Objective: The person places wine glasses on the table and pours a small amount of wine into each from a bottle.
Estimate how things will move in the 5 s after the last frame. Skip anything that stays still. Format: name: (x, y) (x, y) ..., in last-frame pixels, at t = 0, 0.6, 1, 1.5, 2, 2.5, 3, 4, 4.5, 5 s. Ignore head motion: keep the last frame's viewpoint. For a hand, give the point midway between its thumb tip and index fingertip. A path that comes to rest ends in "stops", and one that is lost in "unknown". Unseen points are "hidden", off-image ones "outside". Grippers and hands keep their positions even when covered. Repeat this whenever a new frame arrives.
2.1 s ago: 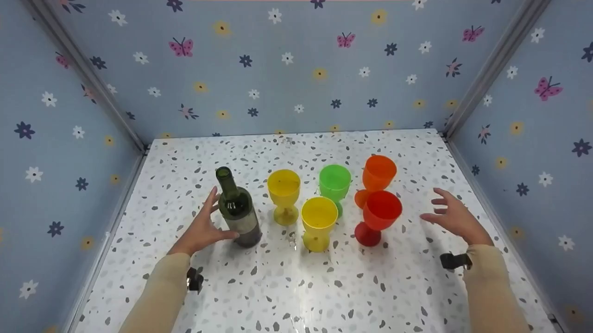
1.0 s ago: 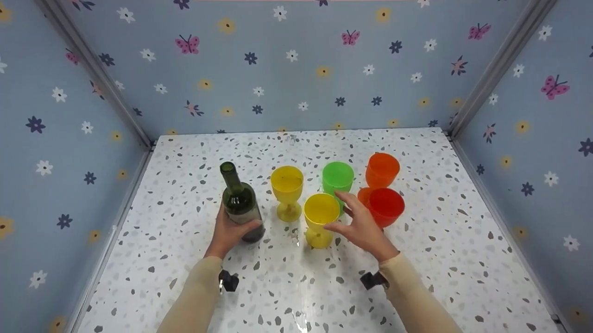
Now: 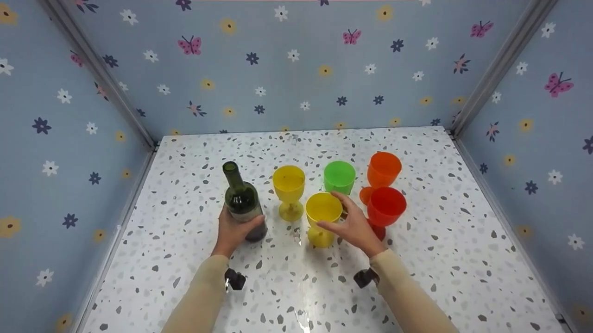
dark green wine bottle: (244, 205) (254, 205) (261, 208) (259, 210) (255, 210) (256, 209) (256, 206) (257, 204) stops
left hand: (247, 200) (253, 202) (254, 205) (256, 209) (252, 207) (251, 203) (250, 200) (253, 198) stops

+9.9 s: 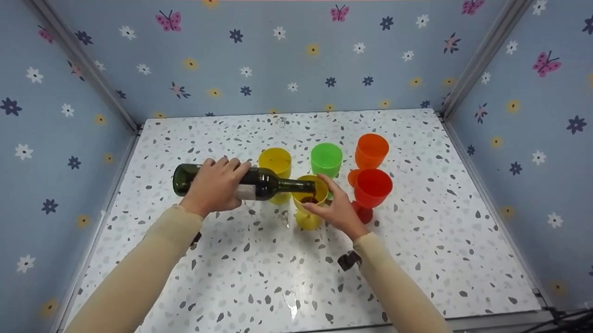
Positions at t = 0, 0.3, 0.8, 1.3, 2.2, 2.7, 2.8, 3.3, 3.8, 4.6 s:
dark green wine bottle: (243, 183) (242, 183) (242, 182) (242, 183) (242, 183) (242, 182) (242, 182) (242, 183) (242, 186) (234, 199)
left hand: (239, 178) (239, 178) (239, 177) (239, 177) (238, 178) (239, 177) (238, 178) (238, 178) (238, 181) (228, 194)

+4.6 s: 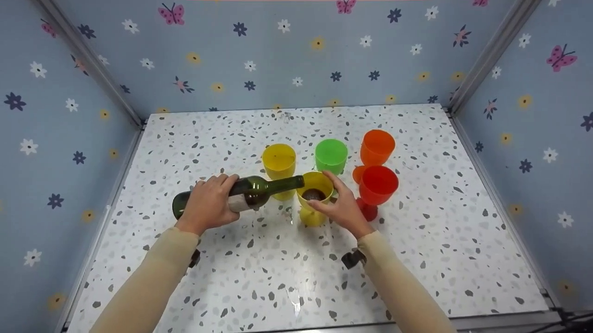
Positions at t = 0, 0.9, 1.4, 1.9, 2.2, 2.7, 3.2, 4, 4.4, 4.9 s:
dark green wine bottle: (237, 195) (233, 197) (251, 189) (266, 187) (274, 188) (279, 189) (280, 186) (283, 181) (286, 178) (287, 177)
red plastic goblet: (375, 191) (375, 191) (375, 191) (375, 193) (374, 191) (362, 195) stops
left hand: (232, 190) (227, 194) (246, 187) (262, 185) (269, 187) (274, 186) (276, 183) (278, 178) (282, 173) (284, 172)
right hand: (309, 181) (313, 182) (355, 163) (372, 167) (369, 171) (353, 177) stops

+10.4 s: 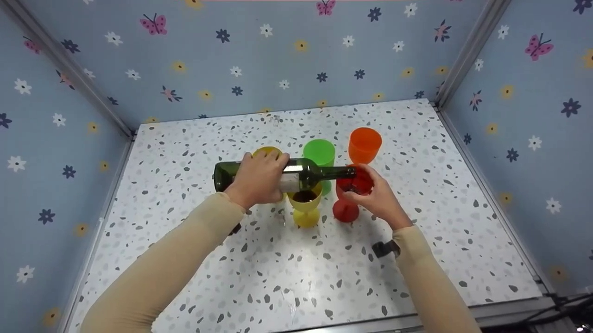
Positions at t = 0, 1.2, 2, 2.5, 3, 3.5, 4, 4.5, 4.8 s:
dark green wine bottle: (282, 176) (273, 178) (253, 199) (233, 211) (211, 218) (207, 212) (206, 202) (208, 192) (206, 190)
left hand: (276, 172) (266, 175) (246, 197) (226, 208) (204, 216) (199, 213) (199, 203) (201, 191) (199, 189)
right hand: (341, 175) (344, 173) (344, 174) (343, 174) (344, 174) (333, 157) (289, 148) (270, 152) (263, 153)

